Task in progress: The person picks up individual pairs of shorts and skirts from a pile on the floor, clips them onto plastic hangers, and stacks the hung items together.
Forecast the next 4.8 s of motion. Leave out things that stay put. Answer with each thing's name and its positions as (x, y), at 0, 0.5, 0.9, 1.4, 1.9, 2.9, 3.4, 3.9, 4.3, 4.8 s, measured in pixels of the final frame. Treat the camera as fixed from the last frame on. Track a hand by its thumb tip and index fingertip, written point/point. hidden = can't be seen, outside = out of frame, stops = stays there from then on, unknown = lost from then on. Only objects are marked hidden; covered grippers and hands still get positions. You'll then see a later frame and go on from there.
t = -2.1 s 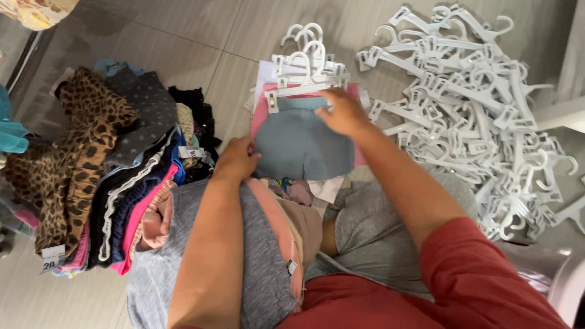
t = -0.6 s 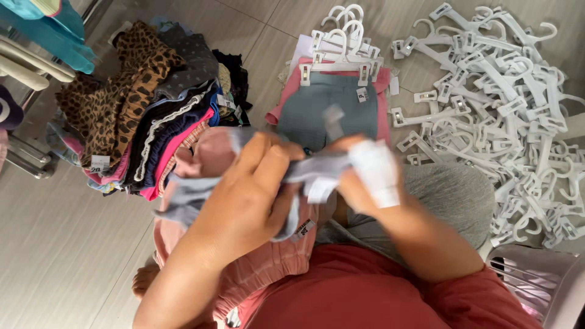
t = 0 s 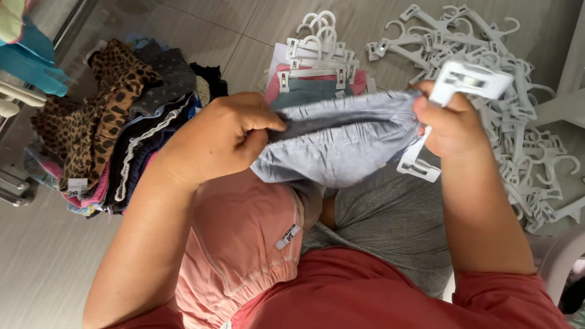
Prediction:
gray heathered shorts: (338, 139) (336, 118) (335, 131) (346, 119) (335, 125) (328, 149) (323, 151) (309, 143) (312, 158) (316, 176)
white plastic clip hanger: (439, 105) (451, 101) (393, 130) (446, 99) (407, 117) (345, 130) (364, 120) (308, 84) (314, 117) (308, 148)
left hand: (259, 134)/(289, 135) (308, 104)/(285, 128) (356, 140)/(330, 56) (301, 103)/(295, 84) (304, 110)/(307, 102) (330, 134)/(334, 132) (313, 141)/(308, 124) (256, 117)/(250, 113) (272, 135)/(233, 102) (319, 151)/(320, 146)
right hand: (421, 110)/(413, 101) (426, 92)/(429, 58) (353, 121)/(356, 107) (407, 88)/(415, 66) (379, 116)/(400, 82) (353, 133)/(362, 134) (416, 130)/(466, 84) (359, 144)/(364, 128) (358, 148)/(369, 140) (336, 172)/(337, 166)

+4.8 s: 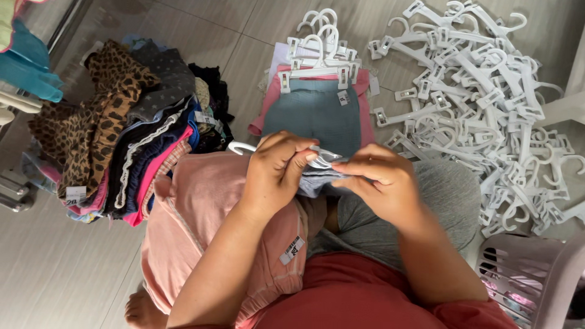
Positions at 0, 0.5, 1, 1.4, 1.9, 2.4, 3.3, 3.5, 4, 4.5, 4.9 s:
gray heathered shorts: (315, 180) (323, 183) (324, 178) (341, 170) (331, 163) (314, 117) (317, 112) (311, 115) stops
white plastic clip hanger: (306, 155) (317, 164) (314, 158) (327, 138) (357, 122) (324, 64) (319, 61) stops
white plastic clip hanger: hidden hidden hidden hidden hidden hidden hidden hidden (416, 82) (511, 103) (534, 105)
left hand: (317, 158)/(319, 153) (325, 159)/(327, 158) (319, 149)/(320, 151) (342, 170)/(327, 122) (259, 166)/(255, 158) (278, 120)/(264, 105) (276, 125)/(266, 112) (285, 182)/(283, 175) (276, 284)/(268, 251) (294, 284)/(266, 242) (280, 261)/(267, 250)
right hand: (336, 179)/(336, 173) (345, 170)/(349, 166) (345, 162)/(347, 159) (348, 153)/(361, 144) (421, 152)/(416, 125) (342, 88)/(357, 76) (292, 140)/(296, 109) (336, 107)/(335, 102) (414, 95)/(421, 86) (582, 141)/(563, 143) (577, 161)/(579, 152)

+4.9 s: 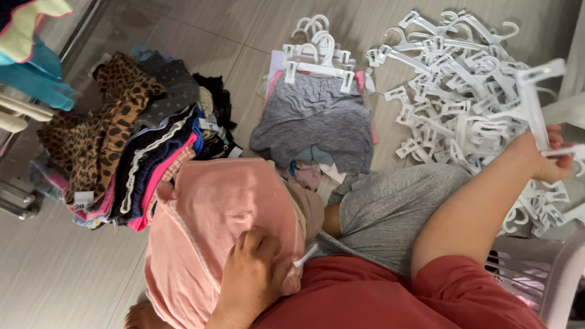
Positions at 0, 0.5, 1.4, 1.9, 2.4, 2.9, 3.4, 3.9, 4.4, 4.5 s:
salmon pink shorts: (224, 228) (226, 228) (235, 199) (296, 156) (293, 161) (315, 156) (325, 134) (331, 141) (326, 144) (329, 146)
white plastic clip hanger: (535, 110) (500, 91) (571, 124) (463, 144) (336, 175) (373, 110) (378, 118) (356, 129) (339, 138) (342, 133)
left hand: (289, 267)/(275, 255) (288, 262)/(284, 253) (293, 211)/(296, 212) (269, 154)/(306, 149) (304, 112)/(305, 98) (274, 109)/(262, 101) (315, 125)/(317, 120) (327, 133)/(330, 131) (330, 144)/(331, 139) (331, 142)/(331, 134)
right hand: (580, 164)/(582, 155) (523, 96)/(528, 91) (519, 154)/(533, 159) (494, 147)/(513, 131) (306, 220)/(316, 154) (353, 134)/(359, 105) (358, 139)/(377, 109) (365, 135)/(375, 136) (339, 139)/(347, 142) (337, 139)/(346, 128)

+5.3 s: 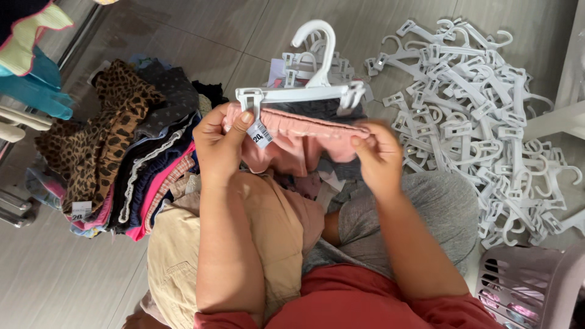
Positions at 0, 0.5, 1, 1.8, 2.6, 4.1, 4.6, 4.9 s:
salmon pink shorts: (297, 142) (359, 115) (322, 166) (322, 182) (328, 184) (304, 117) (306, 114) (312, 114)
white plastic clip hanger: (302, 93) (375, 53) (280, 136) (279, 155) (283, 161) (307, 72) (316, 72) (316, 72)
left hand: (250, 116)/(246, 117) (290, 150)/(294, 140) (324, 132)/(326, 119) (317, 140)/(310, 151) (324, 148)/(318, 156) (264, 146)/(255, 135) (254, 150)/(257, 138) (249, 160)/(254, 157)
right hand: (356, 140)/(359, 130) (437, 68)/(453, 72) (315, 148)/(324, 145) (333, 169)/(341, 167) (334, 165)/(342, 159) (340, 100)/(357, 88) (331, 104)/(338, 91) (313, 117)/(320, 89)

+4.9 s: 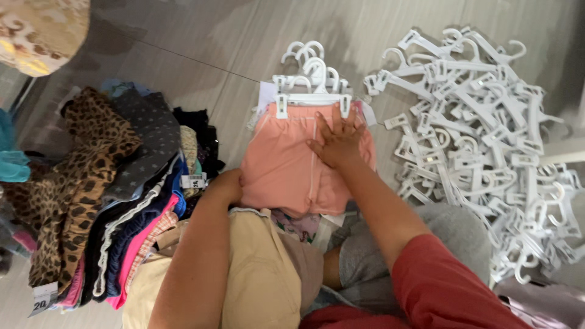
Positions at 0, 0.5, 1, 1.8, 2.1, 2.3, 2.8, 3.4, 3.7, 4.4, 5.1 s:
beige shorts: (238, 274) (238, 274) (212, 297) (219, 277) (317, 290) (358, 228) (376, 209) (316, 190) (314, 180) (314, 181) (311, 190)
white plastic clip hanger: hidden hidden hidden hidden hidden hidden hidden hidden hidden outside (350, 167)
left hand: (242, 196)/(247, 191) (276, 269)/(280, 249) outside (113, 325)/(169, 270) (346, 293)/(362, 242) (301, 233)/(324, 203) (273, 203)/(274, 186) (270, 162)/(266, 154) (276, 166)/(271, 160) (274, 166)/(269, 161) (286, 170)/(284, 164)
right hand: (310, 146)/(316, 115) (435, 136)/(444, 126) (454, 179)/(486, 163) (500, 197)/(527, 174) (399, 288)/(371, 207) (431, 201)/(428, 191) (443, 176)/(451, 174) (374, 161)/(380, 147) (476, 182)/(482, 173) outside (325, 177)/(324, 164)

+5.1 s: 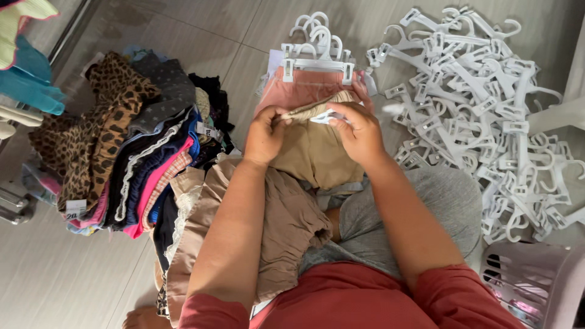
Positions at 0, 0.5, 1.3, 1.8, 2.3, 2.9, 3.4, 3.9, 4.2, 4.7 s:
beige shorts: (315, 146) (323, 157) (311, 143) (315, 141) (322, 162) (319, 161) (328, 142) (332, 119) (305, 121) (303, 127)
white plastic clip hanger: (352, 113) (337, 112) (310, 90) (315, 96) (288, 131) (294, 133) (329, 106) (358, 50) (317, 66) (319, 79)
left hand: (293, 123)/(291, 117) (313, 134)/(316, 134) (262, 104)/(260, 102) (265, 106)/(262, 103) (324, 134)/(323, 124) (313, 131)/(310, 133) (294, 156)/(244, 86) (250, 129)/(248, 125) (260, 148)/(252, 130) (242, 153)/(242, 143)
right hand: (329, 124)/(328, 111) (325, 127)/(323, 130) (333, 137)/(340, 125) (357, 118)/(367, 112) (318, 151)/(324, 141) (326, 144)/(330, 137) (375, 132)/(382, 121) (401, 74)/(417, 60) (331, 105)/(356, 73) (310, 128)/(317, 104)

